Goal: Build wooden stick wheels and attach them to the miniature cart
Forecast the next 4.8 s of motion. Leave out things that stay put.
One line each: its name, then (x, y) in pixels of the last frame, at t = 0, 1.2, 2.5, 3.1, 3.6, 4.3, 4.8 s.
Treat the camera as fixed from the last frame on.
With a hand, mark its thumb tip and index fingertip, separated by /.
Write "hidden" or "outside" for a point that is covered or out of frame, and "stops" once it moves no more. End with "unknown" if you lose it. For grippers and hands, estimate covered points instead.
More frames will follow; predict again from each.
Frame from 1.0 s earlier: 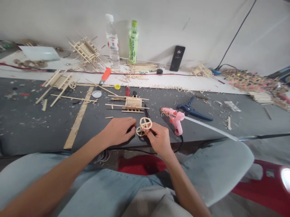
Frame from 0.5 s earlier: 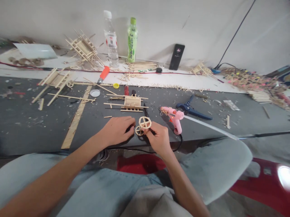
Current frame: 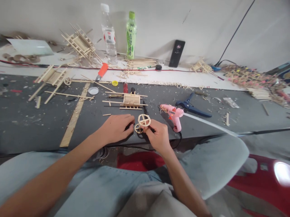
wooden wheel pair on axle: (142, 124) (147, 107) (134, 101) stops
left hand: (132, 125)/(131, 126) (126, 109)/(127, 103) (127, 107)/(130, 91) (128, 107)/(134, 94) (127, 107)/(134, 99) (126, 108)/(133, 101) (129, 108)/(134, 104)
right hand: (143, 125)/(139, 128) (145, 108)/(143, 109) (132, 96)/(134, 101) (137, 91)/(138, 98) (135, 88)/(136, 95) stops

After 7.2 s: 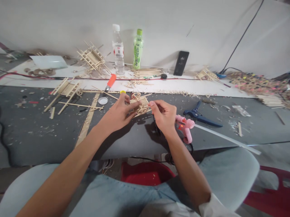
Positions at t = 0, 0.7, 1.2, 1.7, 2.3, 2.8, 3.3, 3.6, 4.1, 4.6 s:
wooden wheel pair on axle: (140, 104) (139, 104) (138, 103) (138, 103) (137, 103) (138, 102) (138, 102) (139, 104) (143, 110) (143, 113)
miniature wooden stick cart: (142, 105) (142, 105) (141, 103) (141, 103) (142, 103) (142, 102) (143, 103) (141, 104) (140, 98) (140, 100)
right hand: (150, 102)/(148, 107) (150, 102)/(148, 108) (149, 103)/(147, 108) (150, 102)/(147, 108) (150, 103)/(147, 108) (149, 104)/(147, 109) (148, 104)/(147, 109) (148, 104)/(147, 109) (149, 104)/(147, 109) (144, 106)/(143, 109)

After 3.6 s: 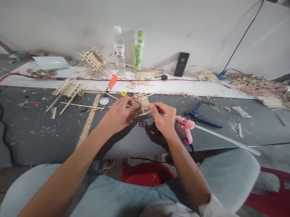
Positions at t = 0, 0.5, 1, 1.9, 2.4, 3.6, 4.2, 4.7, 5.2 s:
wooden wheel pair on axle: (140, 105) (143, 110) (143, 113) (142, 115) (96, 95) hidden hidden hidden hidden
miniature wooden stick cart: (142, 104) (141, 99) (141, 100) (141, 102) (102, 89) (82, 89) (76, 89) (72, 90) (71, 93)
left hand: (136, 113)/(142, 104) (134, 111)/(142, 103) (132, 112)/(142, 104) (133, 114)/(143, 107) (99, 103)/(92, 92) (73, 80)/(80, 80) (67, 82)/(71, 82) (69, 96)/(84, 94) (71, 98)/(78, 99)
right hand: (149, 105)/(148, 110) (150, 104)/(148, 110) (145, 107)/(144, 109) (143, 109)/(143, 111) (146, 109)/(145, 113) unknown

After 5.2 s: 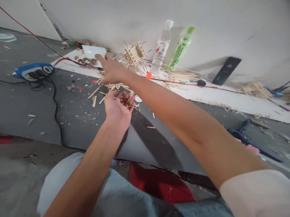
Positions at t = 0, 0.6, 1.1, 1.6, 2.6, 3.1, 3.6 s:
pink hot glue gun: (248, 148) (248, 148) (248, 148) (248, 148) outside outside (218, 106)
left hand: (116, 90)/(123, 92) (124, 92)/(128, 94) unknown
right hand: (105, 82)/(101, 59) (97, 78)/(108, 72) (116, 124)/(134, 145) (247, 189)/(250, 196) outside (272, 89)/(267, 100) (210, 109)/(208, 111)

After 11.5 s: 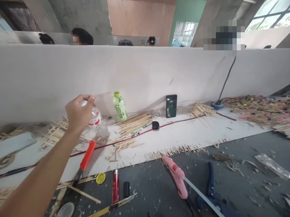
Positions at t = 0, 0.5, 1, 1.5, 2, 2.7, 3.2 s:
blue-handled cutters: (215, 198) (215, 198) (215, 198) (215, 198) (215, 198) (226, 209) outside
left hand: (93, 97)/(94, 99) (99, 100)/(98, 100) (122, 126)/(119, 121) (127, 126)/(125, 121) (137, 121)/(135, 118) outside/(136, 205) unknown

